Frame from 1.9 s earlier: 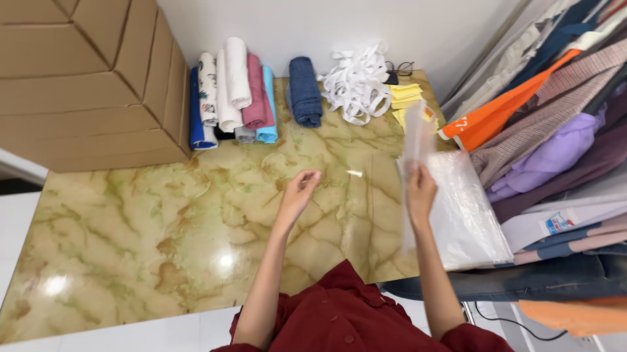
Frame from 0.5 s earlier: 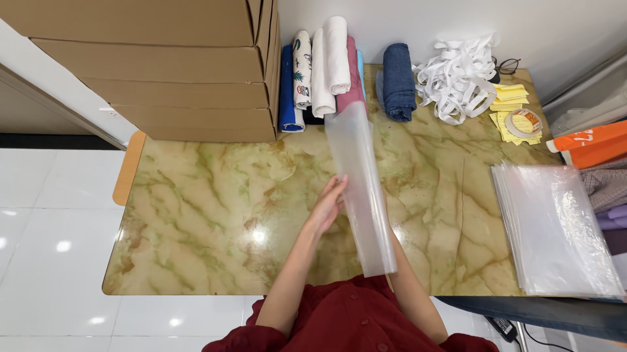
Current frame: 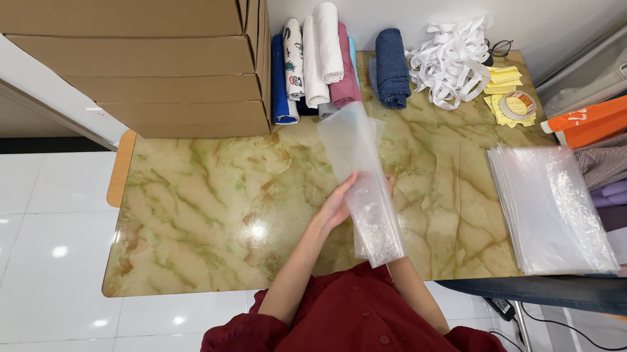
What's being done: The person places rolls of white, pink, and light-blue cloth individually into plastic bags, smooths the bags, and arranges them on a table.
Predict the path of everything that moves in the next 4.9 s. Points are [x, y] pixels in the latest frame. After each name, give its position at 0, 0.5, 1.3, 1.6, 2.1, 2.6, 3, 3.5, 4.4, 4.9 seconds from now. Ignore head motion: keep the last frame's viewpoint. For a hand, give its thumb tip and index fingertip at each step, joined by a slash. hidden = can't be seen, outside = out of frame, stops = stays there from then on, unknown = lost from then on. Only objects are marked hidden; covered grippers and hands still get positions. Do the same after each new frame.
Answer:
clear plastic bag: [364, 184] [337, 162] [345, 182] [332, 185] [302, 193] [294, 193] [294, 192] [292, 187] stops
rolled white cloth: [328, 42] [328, 42] [328, 42] [328, 42] [328, 42] [328, 42] [328, 42] [328, 42] [322, 33] [345, 54]
left hand: [358, 172]/[368, 173] [350, 179]/[344, 169] [348, 171]/[355, 174] [340, 175]/[343, 174] [211, 182]/[213, 181] [299, 189]/[294, 175] [241, 172]/[227, 164] [281, 159]/[272, 143] [275, 145]/[263, 137] [273, 147]/[261, 138]
right hand: [378, 170]/[370, 175] [355, 171]/[356, 159] [336, 176]/[350, 157] [342, 172]/[341, 168] [373, 172]/[375, 172] [328, 193]/[329, 175] [349, 184]/[355, 169] [318, 163]/[323, 143] [320, 66]/[342, 54] [355, 87]/[359, 89]

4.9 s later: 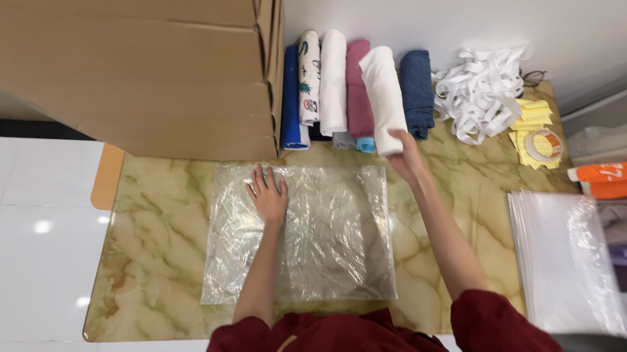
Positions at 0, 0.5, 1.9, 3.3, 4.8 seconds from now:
clear plastic bag: [300, 233] [300, 233] [297, 231] [304, 246] [308, 239]
rolled white cloth: [384, 101] [362, 225] [446, 273] [367, 254] [319, 239]
left hand: [282, 179]/[270, 168] [385, 225]/[350, 204] [389, 256]/[387, 256] [401, 276]/[395, 277] [356, 229]/[356, 217]
right hand: [386, 130]/[388, 128] [357, 261]/[363, 234] [441, 251]/[416, 248] [362, 253]/[366, 230] [382, 236]/[385, 236]

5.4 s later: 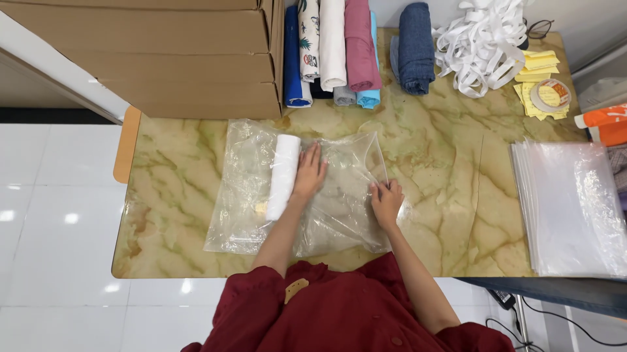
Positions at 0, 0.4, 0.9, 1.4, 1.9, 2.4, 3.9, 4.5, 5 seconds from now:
rolled white cloth: [283, 177] [267, 173] [248, 172] [233, 173] stops
left hand: [327, 160]/[321, 145] [315, 161]/[295, 143] [293, 154]/[280, 136] [282, 152]/[271, 134] [284, 159]/[271, 142] [303, 175]/[303, 169] [352, 207]/[350, 210] [353, 207]/[346, 207] [355, 212]/[351, 211]
right hand: [372, 184]/[376, 192] [375, 180]/[378, 189] [378, 176]/[382, 189] [380, 176]/[382, 188] [375, 183]/[379, 180] [372, 183]/[373, 187] [356, 205]/[363, 207] [354, 203]/[359, 206] [354, 206]/[357, 213]

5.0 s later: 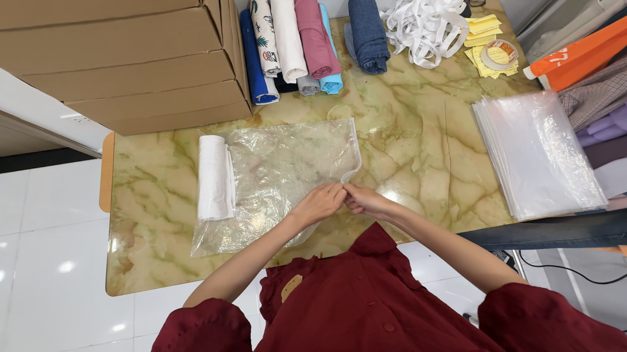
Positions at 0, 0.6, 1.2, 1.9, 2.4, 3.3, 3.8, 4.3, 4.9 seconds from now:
clear plastic bag: [276, 184] [274, 184] [261, 196] [266, 204] [268, 196] [342, 118] [335, 178] [332, 186] [332, 184]
rolled white cloth: [216, 177] [216, 177] [209, 187] [211, 186] [219, 175] [342, 124] [338, 168] [337, 172] [339, 164]
left hand: [342, 196]/[338, 196] [338, 196]/[332, 198] [309, 219]/[307, 222] [228, 260]/[206, 273] [216, 234]/[219, 233] [262, 72]/[262, 75] [275, 204]/[274, 199] [287, 171]/[284, 176] [280, 168]/[275, 167]
right hand: [339, 190]/[344, 197] [339, 163]/[338, 171] [350, 120]/[349, 125] [272, 154]/[276, 138] [278, 136]/[286, 135] [441, 69]/[438, 80] [409, 189]/[408, 195] [378, 167]/[382, 170] [386, 175]/[389, 174]

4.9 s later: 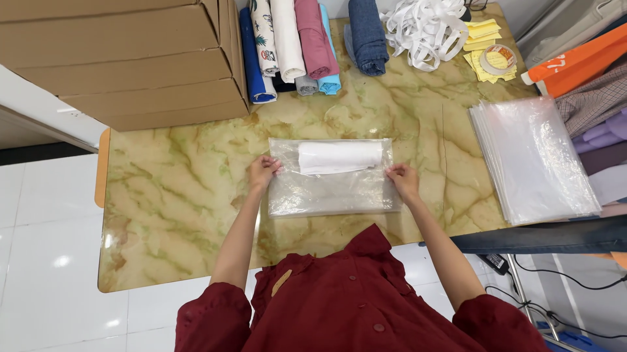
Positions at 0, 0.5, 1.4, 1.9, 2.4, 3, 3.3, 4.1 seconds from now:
clear plastic bag: [332, 177] [334, 177] [338, 180] [323, 183] [210, 206] [201, 205] stops
rolled white cloth: [340, 156] [341, 153] [342, 156] [327, 159] [185, 193] [179, 197] stops
clear plastic bag: hidden hidden hidden hidden hidden [547, 170] [547, 170] [533, 144]
left hand: [281, 160]/[275, 159] [342, 185]/[342, 163] [321, 167]/[315, 137] [327, 174]/[318, 147] [198, 198]/[165, 197] [314, 138]/[305, 135] [395, 127]/[389, 125] [496, 163]/[477, 160]
right hand: [386, 170]/[389, 168] [333, 189]/[335, 167] [405, 185]/[411, 176] [396, 174]/[400, 173] [338, 157]/[342, 150] [442, 174]/[444, 167] [494, 195]/[509, 181] [529, 170]/[524, 162]

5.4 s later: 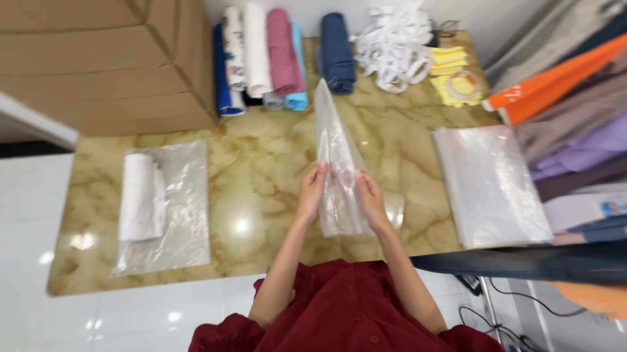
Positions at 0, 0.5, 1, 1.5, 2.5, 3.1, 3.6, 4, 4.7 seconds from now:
clear plastic bag: [339, 168] [266, 179] [257, 179] [248, 177] [248, 177] [248, 177] [248, 177] [248, 177] [252, 189]
rolled pink cloth: [284, 52] [284, 52] [284, 52] [284, 52] [273, 63] [261, 152] [301, 176] [328, 186] [376, 192]
left hand: [324, 164]/[333, 171] [185, 193]/[177, 189] [244, 184]/[230, 175] [208, 139]/[215, 141] [231, 132]/[240, 135] [261, 133]/[258, 138] [290, 158]/[276, 154] [339, 176]/[329, 167] [339, 179]/[328, 174]
right hand: [361, 172]/[350, 178] [344, 176]/[345, 183] [317, 175]/[318, 159] [273, 88]/[295, 73] [266, 70]/[285, 75] [275, 171]/[277, 171] [322, 164]/[305, 167] [341, 168]/[330, 169] [374, 172]/[365, 178]

